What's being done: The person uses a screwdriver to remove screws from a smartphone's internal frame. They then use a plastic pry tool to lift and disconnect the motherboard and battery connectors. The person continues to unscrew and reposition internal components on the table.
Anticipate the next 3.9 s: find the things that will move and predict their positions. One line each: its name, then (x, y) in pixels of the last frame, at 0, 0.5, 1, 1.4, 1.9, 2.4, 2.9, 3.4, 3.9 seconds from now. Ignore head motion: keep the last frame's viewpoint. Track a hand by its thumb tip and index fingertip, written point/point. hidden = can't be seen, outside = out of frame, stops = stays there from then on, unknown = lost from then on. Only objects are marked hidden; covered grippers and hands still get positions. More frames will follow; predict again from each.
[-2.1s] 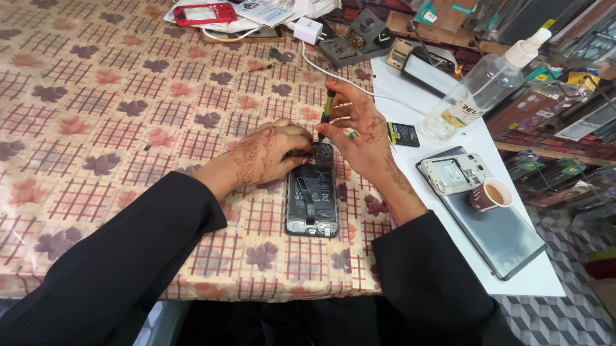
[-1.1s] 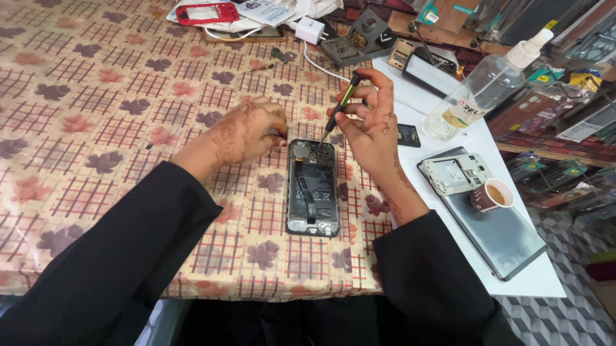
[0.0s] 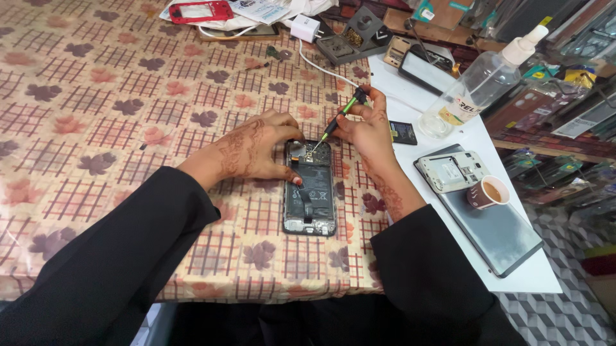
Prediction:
green and black precision screwdriver: (340, 117) (328, 126) (329, 129) (332, 134) (347, 127) (346, 127) (331, 108) (332, 118) (359, 97)
phone motherboard: (309, 153) (309, 153) (309, 153) (309, 153) (309, 153) (309, 153) (310, 153) (302, 164) (303, 169)
left hand: (295, 185)/(298, 140) (296, 187)/(297, 158) (296, 187)/(296, 155) (293, 190)/(292, 150) (294, 189)/(301, 138) (295, 189)/(302, 138) (294, 189)/(299, 141) (296, 189)/(306, 135) (294, 186)/(305, 146)
right hand: (341, 119)/(363, 87) (330, 123)/(351, 94) (331, 125)/(354, 102) (336, 128)/(354, 104) (357, 116)/(370, 101) (347, 117)/(363, 96) (324, 119)/(355, 71) (335, 118)/(355, 91) (350, 100)/(385, 60)

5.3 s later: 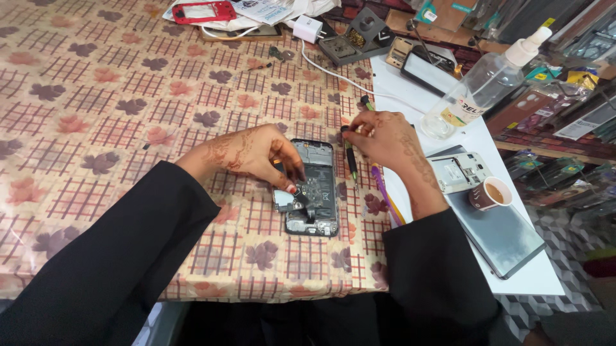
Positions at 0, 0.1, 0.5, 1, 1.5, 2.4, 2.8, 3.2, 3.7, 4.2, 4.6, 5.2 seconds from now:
yellow and purple toothbrush: (378, 178) (378, 178) (376, 177) (368, 149) (373, 131) (376, 147) (364, 152) (349, 157) (362, 141) (345, 155) (367, 153) (350, 148)
left hand: (290, 193)/(302, 182) (288, 193)/(304, 180) (284, 195)/(292, 182) (283, 183)/(296, 167) (279, 173)/(293, 154) (290, 178)/(298, 139) (291, 178)/(293, 136) (289, 178)/(293, 139) (289, 178)/(294, 140) (289, 178)/(295, 144) (293, 177)/(299, 143) (301, 179)/(301, 122)
right hand: (344, 136)/(352, 129) (350, 141)/(361, 133) (363, 159)/(384, 161) (342, 157)/(362, 126) (364, 135)/(361, 118) (356, 141)/(358, 137) (352, 153)/(348, 148) (335, 159)/(330, 153) (341, 147)/(338, 135) (322, 156)/(319, 146) (348, 154)/(346, 143) (335, 154)/(331, 144)

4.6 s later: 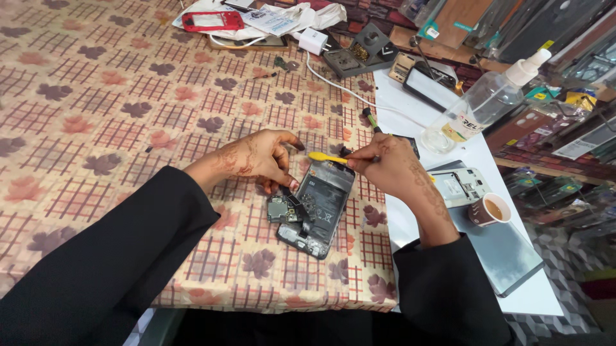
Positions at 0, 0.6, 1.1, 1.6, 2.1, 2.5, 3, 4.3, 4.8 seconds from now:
yellow and purple toothbrush: (371, 166) (352, 161) (379, 160) (366, 155) (353, 164) (376, 168) (357, 158) (354, 167) (374, 156)
left hand: (294, 186)/(301, 152) (302, 188)/(304, 131) (299, 190)/(301, 135) (301, 191)/(301, 133) (299, 190)/(300, 137) (301, 190)/(303, 138) (301, 192)/(301, 138) (301, 190)/(301, 144) (301, 188)/(301, 143)
right hand: (350, 165)/(349, 154) (337, 165)/(334, 154) (361, 163)/(359, 156) (350, 159)/(350, 151) (339, 168)/(339, 165) (364, 172)/(368, 171) (344, 163)/(342, 154) (340, 171)/(339, 165) (358, 159)/(358, 153)

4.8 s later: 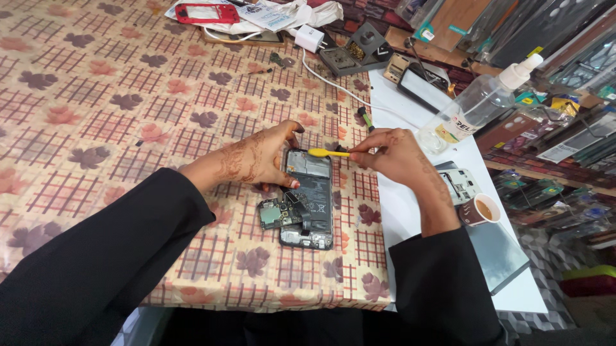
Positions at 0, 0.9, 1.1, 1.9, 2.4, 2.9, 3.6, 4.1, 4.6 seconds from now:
yellow and purple toothbrush: (369, 156) (365, 162) (378, 157) (383, 153) (371, 161) (367, 164) (381, 150) (363, 150) (367, 155)
right hand: (353, 159)/(353, 152) (349, 165)/(348, 161) (364, 161)/(362, 157) (370, 156)/(369, 151) (356, 166)/(355, 162) (354, 167)/(354, 165) (369, 152)/(367, 145) (353, 152)/(349, 145) (358, 159)/(355, 155)

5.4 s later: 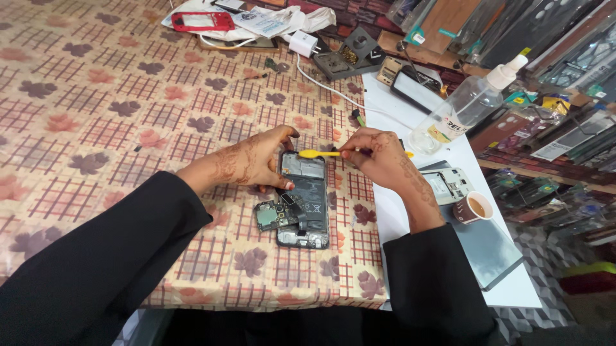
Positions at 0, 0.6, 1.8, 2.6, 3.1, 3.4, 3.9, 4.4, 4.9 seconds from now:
yellow and purple toothbrush: (356, 154) (355, 166) (351, 155) (331, 163) (364, 152) (368, 167) (364, 161) stops
left hand: (290, 189)/(292, 142) (291, 188)/(295, 140) (288, 189)/(293, 144) (286, 189)/(289, 140) (289, 188)/(291, 139) (275, 201)/(273, 177) (274, 202)/(273, 184) (266, 219)/(267, 191) (275, 213)/(262, 186)
right hand: (346, 158)/(342, 151) (341, 172)/(339, 166) (337, 160)/(335, 151) (318, 168)/(315, 159) (353, 145)/(355, 137) (352, 155)/(359, 149) (309, 219)/(302, 192) (306, 220)/(302, 202) (302, 215)/(293, 182)

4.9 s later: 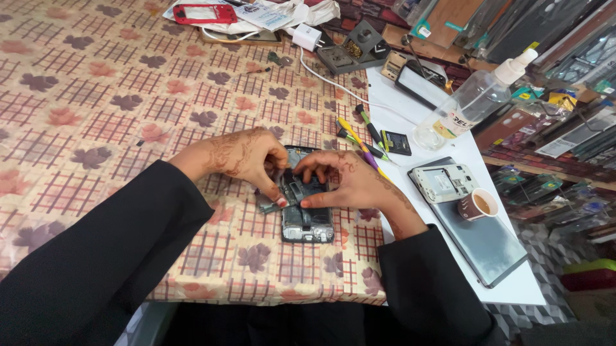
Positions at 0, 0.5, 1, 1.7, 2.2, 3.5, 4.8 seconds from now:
phone motherboard: (282, 198) (292, 186) (291, 174) (305, 153) (303, 157) (304, 158) (296, 158)
left hand: (277, 207)/(264, 179) (270, 211)/(272, 181) (300, 162)/(294, 153) (283, 147)/(281, 133) (281, 153)/(280, 138) (277, 177)/(286, 161) (282, 166)/(288, 147)
right hand: (305, 209)/(295, 176) (313, 203)/(297, 169) (310, 191)/(302, 143) (321, 171)/(323, 143) (320, 176)/(319, 148) (317, 152)/(317, 139) (288, 185)/(292, 169)

